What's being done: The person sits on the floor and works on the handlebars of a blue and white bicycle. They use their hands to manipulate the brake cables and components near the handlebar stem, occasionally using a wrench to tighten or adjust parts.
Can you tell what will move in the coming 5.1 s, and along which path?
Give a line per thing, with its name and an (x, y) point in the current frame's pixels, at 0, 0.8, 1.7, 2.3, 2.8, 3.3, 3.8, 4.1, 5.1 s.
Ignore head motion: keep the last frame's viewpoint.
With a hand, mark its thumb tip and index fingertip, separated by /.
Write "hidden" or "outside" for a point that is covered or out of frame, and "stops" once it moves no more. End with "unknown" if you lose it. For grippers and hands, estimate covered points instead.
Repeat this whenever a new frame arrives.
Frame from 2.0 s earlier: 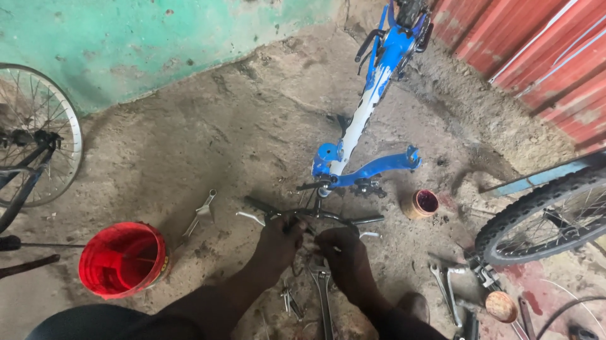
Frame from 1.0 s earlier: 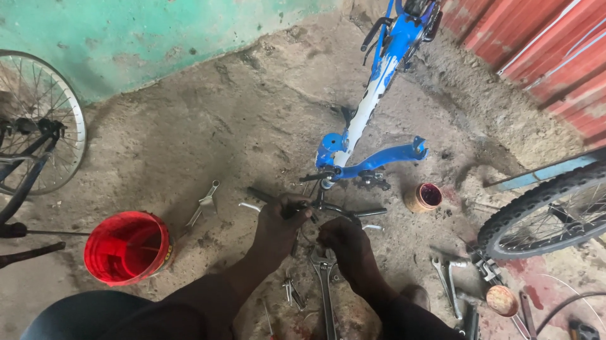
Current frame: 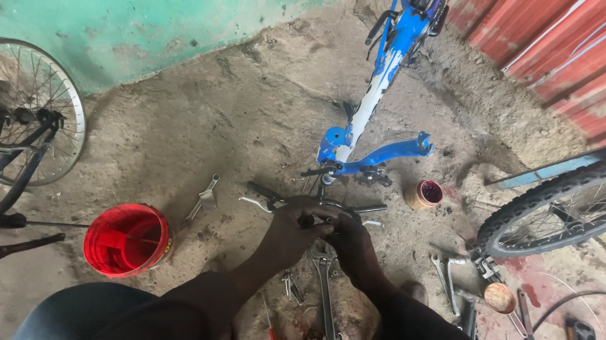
dark metal axle rod: (317, 220) (319, 223) (321, 221) (321, 226) (322, 224) (323, 220) (322, 224) (324, 221) (311, 207)
left hand: (329, 232)/(333, 218) (334, 235)/(337, 222) (337, 235)/(342, 218) (339, 237)/(344, 223) (339, 237)/(346, 220) (336, 234)/(338, 218) (336, 233)/(343, 218) (335, 231)/(343, 217) (310, 203)/(308, 200)
right hand: (319, 230)/(316, 228) (331, 227)/(329, 226) (325, 226)/(322, 221) (331, 227)/(330, 228) (329, 230)/(328, 221) (327, 228)/(328, 226) (327, 226)/(326, 221) (326, 226)/(324, 220) (328, 228)/(326, 230)

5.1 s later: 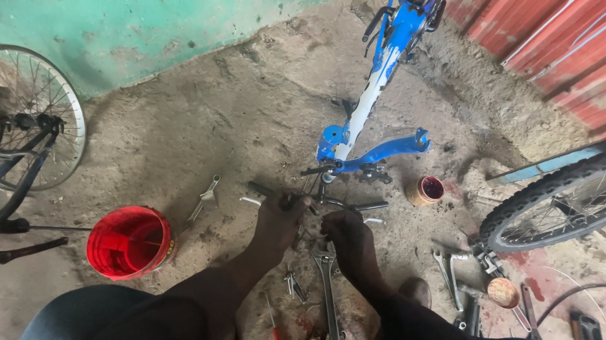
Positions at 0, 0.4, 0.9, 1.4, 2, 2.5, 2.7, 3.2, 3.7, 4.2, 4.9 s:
dark metal axle rod: (309, 207) (279, 215) (285, 222) (285, 222) (296, 198) (310, 208) (314, 211) (317, 222) stops
left hand: (308, 203)/(306, 200) (274, 183)/(278, 189) (290, 191)/(287, 194) (295, 192)/(291, 196) (307, 203)/(308, 195) (319, 215)/(327, 195) (324, 221)/(334, 200) (336, 233)/(342, 216) (336, 235)/(346, 220) stops
right hand: (327, 228)/(324, 230) (327, 226)/(326, 227) (333, 219)/(330, 220) (332, 219)/(330, 220) (324, 228)/(322, 229) (326, 227)/(324, 230) (323, 226)/(323, 229) (325, 227)/(321, 217) stops

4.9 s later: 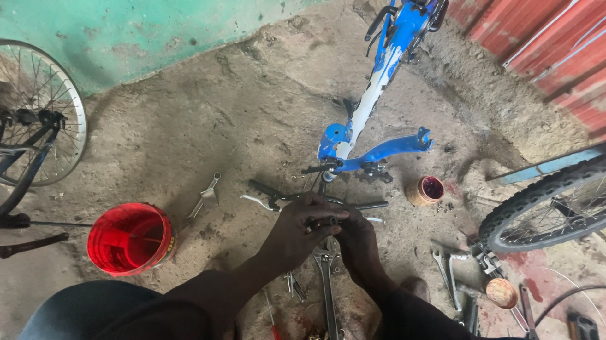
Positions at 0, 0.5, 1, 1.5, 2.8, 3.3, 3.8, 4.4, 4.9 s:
dark metal axle rod: (320, 223) (318, 219) (310, 205) (310, 207) (316, 213) (316, 213) stops
left hand: (338, 233)/(347, 217) (338, 228)/(344, 213) (321, 210)/(320, 204) (324, 212)/(320, 208) (331, 222)/(331, 212) (332, 223)/(332, 212) (333, 227)/(333, 214) stops
right hand: (328, 227)/(327, 215) (326, 226)/(323, 218) (322, 229)/(321, 229) (325, 228)/(323, 228) (326, 223)/(326, 225) stops

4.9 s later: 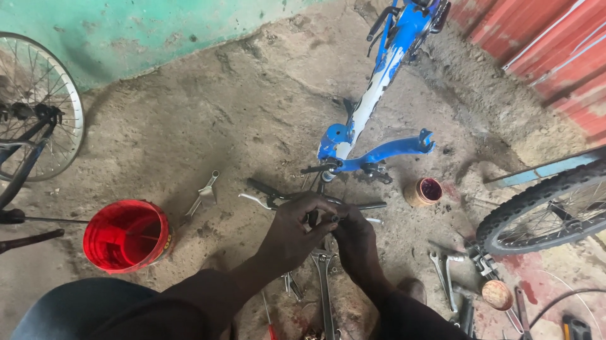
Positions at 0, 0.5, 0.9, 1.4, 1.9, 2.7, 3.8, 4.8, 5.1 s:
left hand: (334, 230)/(335, 217) (335, 229)/(338, 215) (330, 218)/(330, 205) (292, 189)/(296, 180) (295, 215)/(295, 219) (318, 249)/(319, 248) (293, 235)/(281, 230) (294, 234)/(296, 237) (297, 241)/(297, 244)
right hand: (327, 225)/(326, 221) (327, 223)/(326, 219) (327, 225)/(328, 223) (355, 216)/(354, 214) (355, 206)/(353, 213) (318, 240)/(320, 233) (312, 235)/(304, 231) (302, 239)/(302, 242) (305, 231)/(303, 235)

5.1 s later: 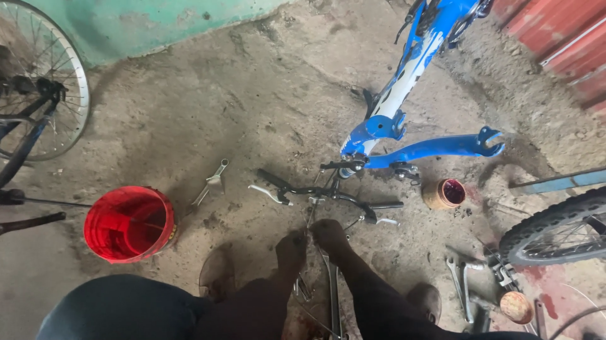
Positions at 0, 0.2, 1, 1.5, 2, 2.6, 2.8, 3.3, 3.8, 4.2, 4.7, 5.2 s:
left hand: (305, 236)/(305, 239) (307, 236)/(307, 240) (301, 234)/(302, 238) (294, 241)/(299, 239) (297, 232)/(296, 232) (287, 228)/(291, 233) (289, 230)/(291, 234) (292, 233)/(293, 234) (295, 234)/(293, 232) (294, 232)/(294, 235) (297, 234)/(291, 233) (293, 232)/(296, 237)
right hand: (314, 227)/(312, 230) (309, 240)/(307, 243) (331, 294)/(327, 294) (344, 250)/(341, 255) (310, 235)/(309, 231) (328, 217)/(323, 213) (343, 214)/(342, 209) (306, 244)/(307, 244) (303, 233)/(305, 232) (315, 219)/(309, 220) (328, 221)/(336, 219) (311, 238)/(312, 236)

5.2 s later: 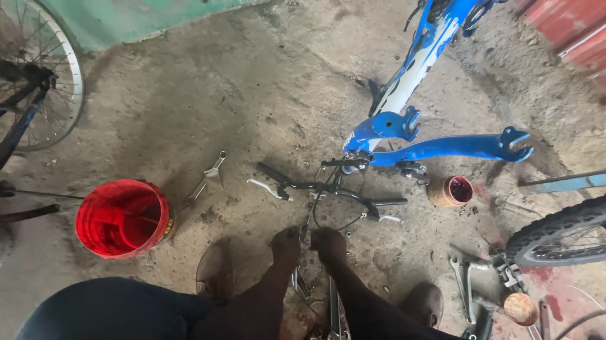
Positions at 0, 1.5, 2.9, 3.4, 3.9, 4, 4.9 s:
left hand: (294, 229)/(297, 234) (304, 230)/(301, 237) (299, 226)/(303, 229) (304, 221)/(306, 224) (303, 223)/(299, 224) (303, 223)/(299, 224) (297, 227)/(294, 227)
right hand: (312, 237)/(313, 235) (305, 222)/(308, 226) (303, 232)/(302, 226) (310, 230)/(307, 229) (314, 222)/(314, 218) (314, 221)/(312, 218) (312, 228)/(313, 227)

